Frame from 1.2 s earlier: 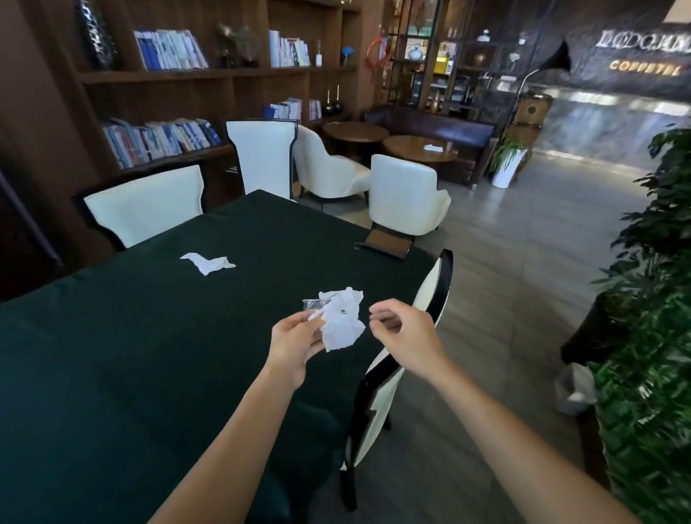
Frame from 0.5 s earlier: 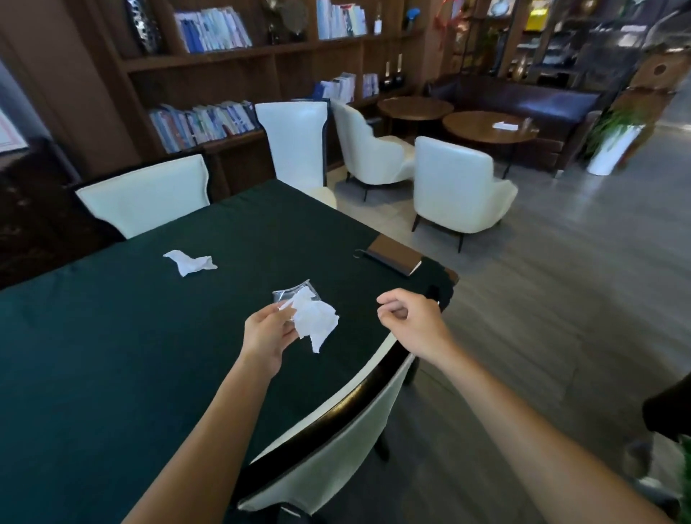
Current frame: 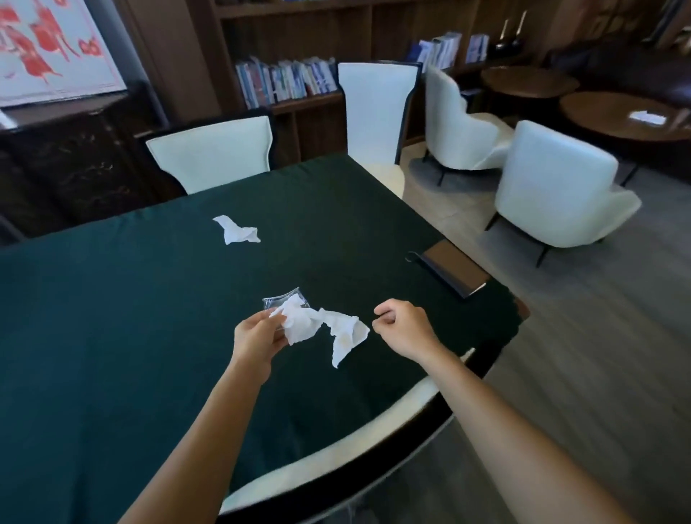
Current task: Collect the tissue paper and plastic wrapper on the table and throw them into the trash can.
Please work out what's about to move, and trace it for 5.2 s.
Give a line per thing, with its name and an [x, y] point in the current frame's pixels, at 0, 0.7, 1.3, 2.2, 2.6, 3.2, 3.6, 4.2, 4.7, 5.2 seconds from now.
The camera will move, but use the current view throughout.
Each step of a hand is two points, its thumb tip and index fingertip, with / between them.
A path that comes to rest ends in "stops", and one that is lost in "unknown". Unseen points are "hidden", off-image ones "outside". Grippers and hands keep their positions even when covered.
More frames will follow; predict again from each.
crumpled white tissue with clear plastic wrapper: [295, 317] [287, 298] [279, 292] [263, 235] [247, 248] [233, 271] [215, 269] [133, 381] hidden hidden
long crumpled white tissue: [345, 334] [336, 334] [283, 265] [278, 234] [259, 249] [247, 273] [232, 270] [184, 383] outside hidden
small crumpled white tissue: [236, 231] [236, 231] [236, 231] [236, 231] [236, 231] [241, 234] [238, 247] [127, 358] hidden hidden
left hand: [284, 320]/[290, 315] [278, 298]/[282, 297] [276, 289]/[279, 290] [267, 228]/[273, 232] [249, 247]/[251, 247] [235, 271]/[237, 272] [217, 269]/[219, 270] [144, 385]/[154, 372] unknown
right hand: [379, 323]/[374, 314] [333, 325]/[349, 318] [296, 258]/[289, 255] [272, 225]/[272, 230] [246, 216]/[247, 222] [253, 232]/[244, 227] [247, 235]/[242, 239] [149, 361]/[139, 352] unknown

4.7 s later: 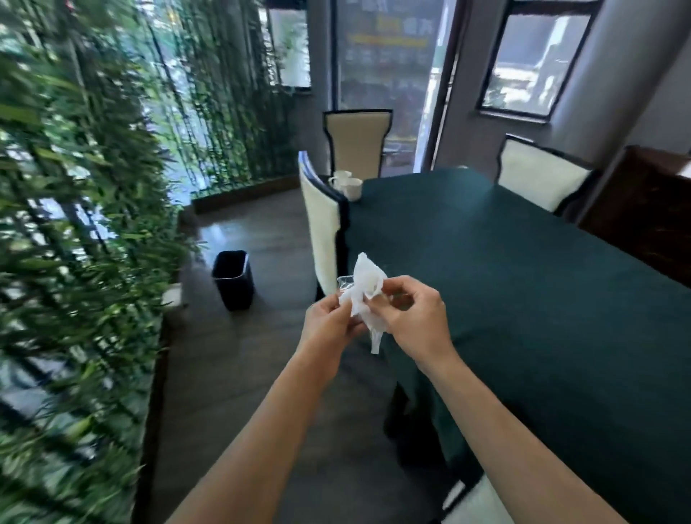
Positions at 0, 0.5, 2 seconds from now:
crumpled white tissue with clear plastic wrapper: [360, 297] [277, 238] [213, 232]
long crumpled white tissue: [373, 322] [288, 251] [218, 235]
small crumpled white tissue: [367, 279] [284, 227] [215, 231]
left hand: [357, 298]/[372, 297] [280, 232]/[287, 237] [212, 231]/[210, 233]
right hand: [368, 295]/[375, 291] [273, 236]/[284, 220] [232, 228]/[233, 230]

